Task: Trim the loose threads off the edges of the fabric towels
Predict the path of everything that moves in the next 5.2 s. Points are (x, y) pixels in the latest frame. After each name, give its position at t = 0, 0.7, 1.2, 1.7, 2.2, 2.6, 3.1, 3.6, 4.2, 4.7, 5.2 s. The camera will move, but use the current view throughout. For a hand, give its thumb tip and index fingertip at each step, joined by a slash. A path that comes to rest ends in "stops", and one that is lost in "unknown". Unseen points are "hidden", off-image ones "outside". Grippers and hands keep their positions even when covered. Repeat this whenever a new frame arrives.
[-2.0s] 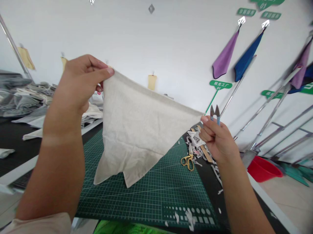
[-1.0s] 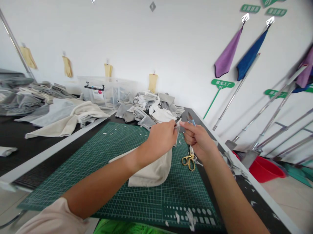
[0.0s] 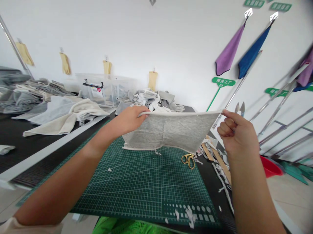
cream and gray towel: (167, 131) (170, 131) (170, 129) (168, 131) (168, 129) (168, 133) (166, 131) (168, 133) (162, 127) (162, 132) (165, 125)
blue thread snips: (240, 111) (257, 111) (258, 112) (253, 112) (252, 111) (251, 112) (249, 113) (248, 112) (242, 111) (244, 110) (247, 108)
left hand: (146, 116)/(151, 116) (139, 105)/(137, 110) (139, 100)/(140, 102) (138, 100)/(138, 102) (135, 100)/(138, 96) (136, 99)/(139, 102) (134, 98)/(138, 101) (134, 99)/(135, 99) (127, 87)/(129, 95) (128, 91)/(128, 99) (126, 88)/(129, 87)
right hand: (223, 113)/(234, 119) (237, 113)/(246, 116) (240, 113)/(248, 117) (236, 115)/(242, 117) (234, 115)/(239, 115) (233, 115)/(239, 118) (232, 116)/(238, 119) (231, 116)/(239, 119) (227, 115)/(231, 117) (227, 115)/(232, 116) (230, 113)/(234, 115)

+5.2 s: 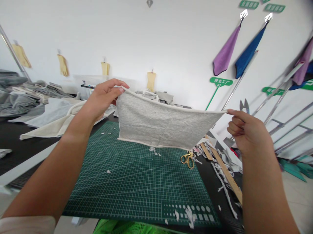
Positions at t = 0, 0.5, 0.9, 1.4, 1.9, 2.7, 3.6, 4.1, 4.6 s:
cream and gray towel: (164, 125) (169, 138) (173, 140) (172, 136) (164, 125) (169, 153) (69, 115) hidden hidden
blue thread snips: (245, 108) (244, 108) (244, 108) (250, 110) (245, 108) (184, 121) (187, 127) (183, 128) (184, 133)
left hand: (125, 90)/(127, 88) (136, 101)/(136, 101) (142, 109)/(143, 107) (137, 101)/(134, 100) (124, 86)/(120, 85) (177, 140)/(177, 140) (61, 88)/(53, 94) unknown
right hand: (228, 112)/(232, 114) (227, 113)/(233, 115) (226, 113)/(234, 117) (233, 114)/(238, 116) (229, 113)/(233, 115) (173, 124)/(180, 130) (183, 131)/(181, 134) (178, 132)/(178, 135) (180, 136)/(180, 139)

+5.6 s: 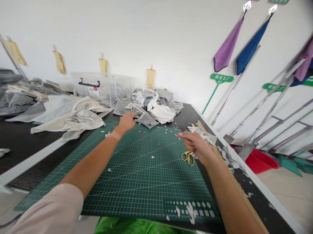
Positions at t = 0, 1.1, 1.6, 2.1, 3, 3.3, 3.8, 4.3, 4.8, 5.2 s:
light gray towel: (147, 120) (170, 143) (176, 149) (168, 141) (173, 137) (173, 142) (179, 149) (186, 148) (194, 146) (193, 114)
blue thread snips: (184, 130) (182, 132) (183, 132) (185, 133) (186, 135) (194, 131) (195, 125) (203, 114) (230, 95) (284, 76)

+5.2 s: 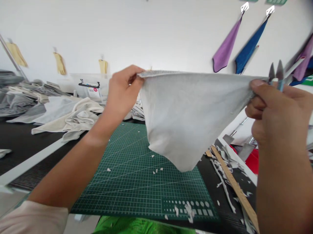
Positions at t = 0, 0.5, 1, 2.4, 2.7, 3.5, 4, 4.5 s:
light gray towel: (188, 114) (171, 110) (151, 166) (156, 170) stops
blue thread snips: (276, 77) (206, 115) (183, 127) (178, 133) stops
left hand: (142, 77)/(147, 78) (123, 33)/(130, 48) (141, 121)/(141, 123) (171, 135)/(171, 135) (172, 137)/(173, 134) (172, 133)/(172, 133) stops

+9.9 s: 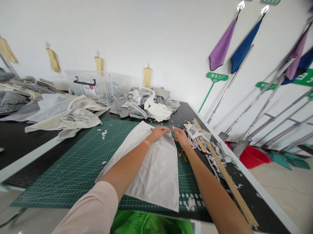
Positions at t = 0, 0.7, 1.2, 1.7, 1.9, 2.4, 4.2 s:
blue thread snips: hidden (176, 130) (184, 129) (180, 128) (169, 127) (155, 126) hidden
left hand: (170, 130)/(169, 134) (160, 126)/(160, 124) (139, 125)/(136, 122) (150, 122)/(151, 123) (151, 123)/(151, 124) (152, 127)/(152, 129) (153, 123)/(153, 125)

